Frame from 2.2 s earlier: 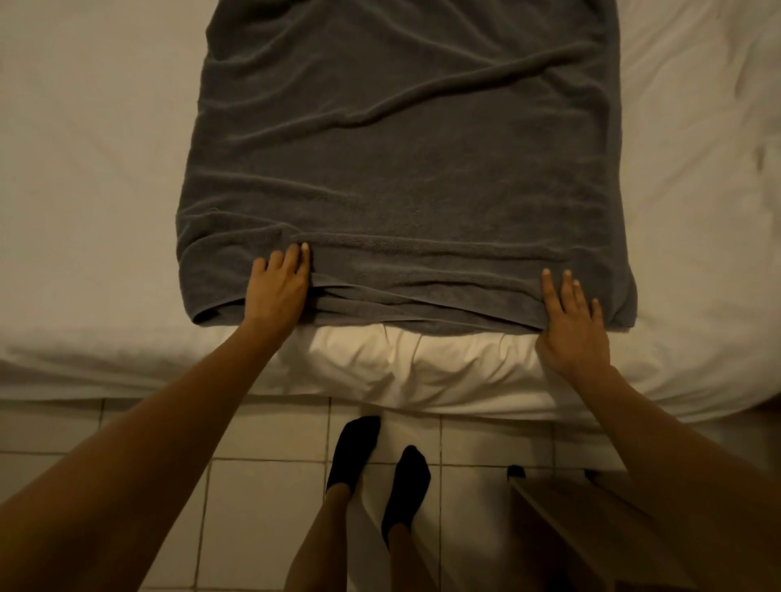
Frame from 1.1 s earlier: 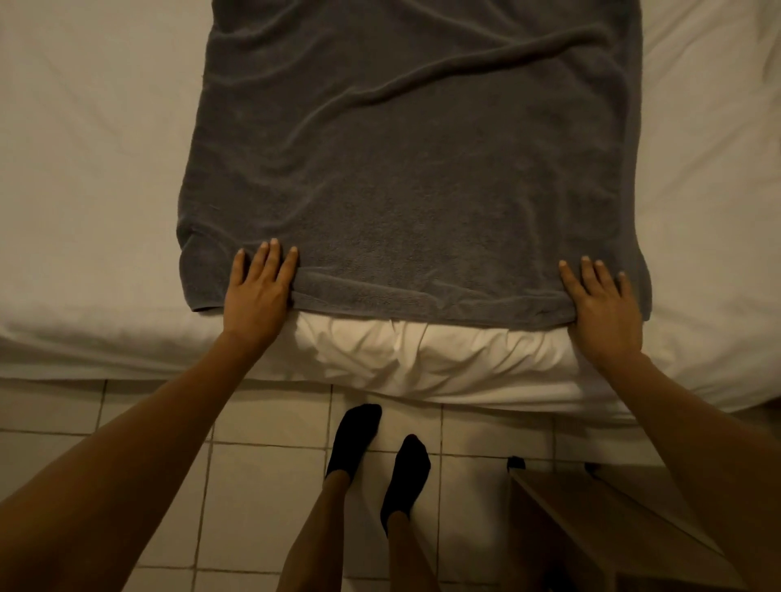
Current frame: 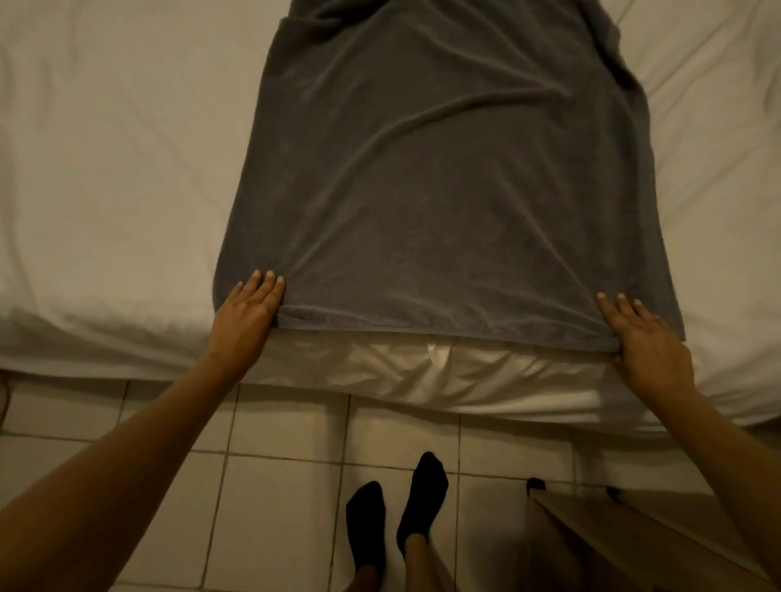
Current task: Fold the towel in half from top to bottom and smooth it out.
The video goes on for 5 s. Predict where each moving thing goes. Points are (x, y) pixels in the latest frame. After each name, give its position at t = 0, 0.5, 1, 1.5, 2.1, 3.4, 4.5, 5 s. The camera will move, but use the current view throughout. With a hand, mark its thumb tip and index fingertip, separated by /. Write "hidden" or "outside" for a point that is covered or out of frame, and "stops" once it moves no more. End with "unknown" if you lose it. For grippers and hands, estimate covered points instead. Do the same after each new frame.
gray towel: (449, 159) (429, 224) (431, 238) (454, 175) (438, 149) (446, 132) (416, 118) (442, 116)
left hand: (264, 312)/(276, 276) (206, 415)/(226, 364) (177, 400)/(202, 328) (245, 165)/(240, 127) (282, 23)/(281, 20) (239, 155)/(256, 116) (251, 137)/(258, 71) (283, 138)/(286, 76)
right hand: (621, 361)/(602, 302) (646, 450)/(617, 382) (678, 477)/(622, 397) (643, 200)/(635, 157) (609, 71)/(615, 40) (326, 177)/(339, 154) (243, 169)/(263, 147) (262, 137)/(286, 113)

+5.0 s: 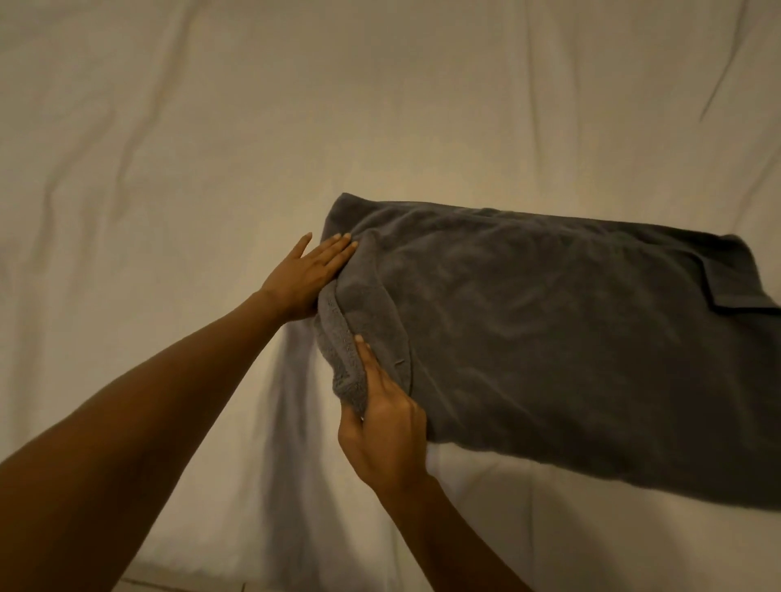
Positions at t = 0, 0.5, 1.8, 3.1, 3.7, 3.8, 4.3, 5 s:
gray towel: (555, 342) (555, 342) (701, 379) (673, 363) (708, 353) (704, 353) (676, 351) (584, 351)
left hand: (344, 307)/(354, 240) (338, 263)/(354, 217) outside (748, 308)/(746, 266) (626, 264)/(651, 229) (572, 252)/(621, 226) (557, 281)/(621, 238) (481, 277)/(527, 246)
right hand: (337, 384)/(365, 337) (349, 396)/(376, 336) outside (732, 406)/(755, 383) (737, 410)/(756, 388) (687, 400)/(705, 373) (550, 465)/(593, 397) (451, 473)/(488, 412)

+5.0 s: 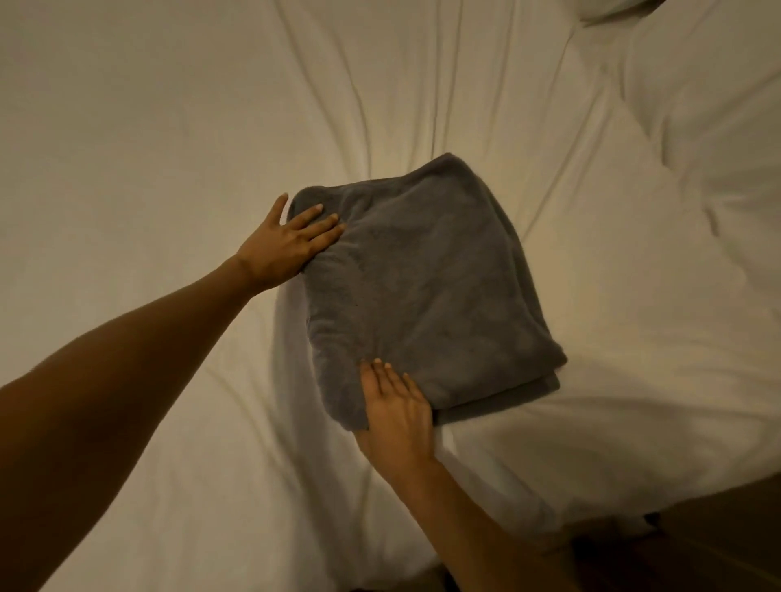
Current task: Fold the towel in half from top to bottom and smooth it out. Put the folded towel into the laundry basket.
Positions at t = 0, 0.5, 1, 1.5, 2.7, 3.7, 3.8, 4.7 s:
gray towel: (421, 293) (352, 334) (347, 334) (351, 336) (347, 333) outside hidden hidden
left hand: (316, 264)/(342, 222) (246, 330)/(257, 270) (363, 467)/(327, 405) (324, 464)/(321, 420) (288, 421)/(274, 352) unknown
right hand: (348, 450)/(362, 381) (301, 486)/(301, 410) (457, 406)/(427, 355) (458, 429)/(443, 382) (471, 414)/(429, 338) outside unknown

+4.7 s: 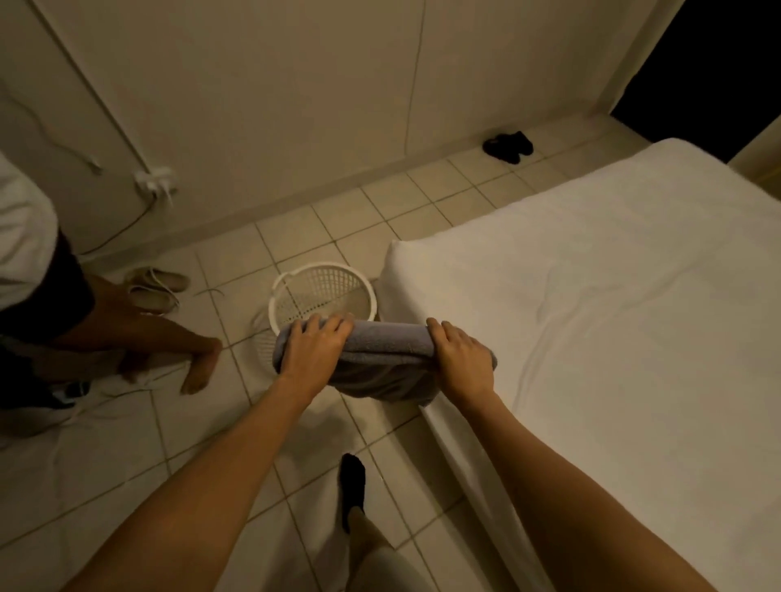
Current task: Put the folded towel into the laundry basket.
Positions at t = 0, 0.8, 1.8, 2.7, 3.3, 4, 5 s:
gray towel: (386, 356) (326, 244) (319, 271) (325, 294) (325, 312) (322, 311) (324, 317)
left hand: (325, 363)/(340, 330) (288, 236)/(306, 219) (286, 266)/(302, 263) (312, 288)/(319, 285) (308, 296)/(317, 317) (298, 292)/(303, 314) (314, 314)/(322, 314)
right hand: (429, 363)/(431, 326) (355, 255)/(364, 233) (321, 287)/(340, 279) (323, 311)/(343, 304) (331, 309)/(339, 295) (302, 322)/(322, 310) (309, 327)/(322, 331)

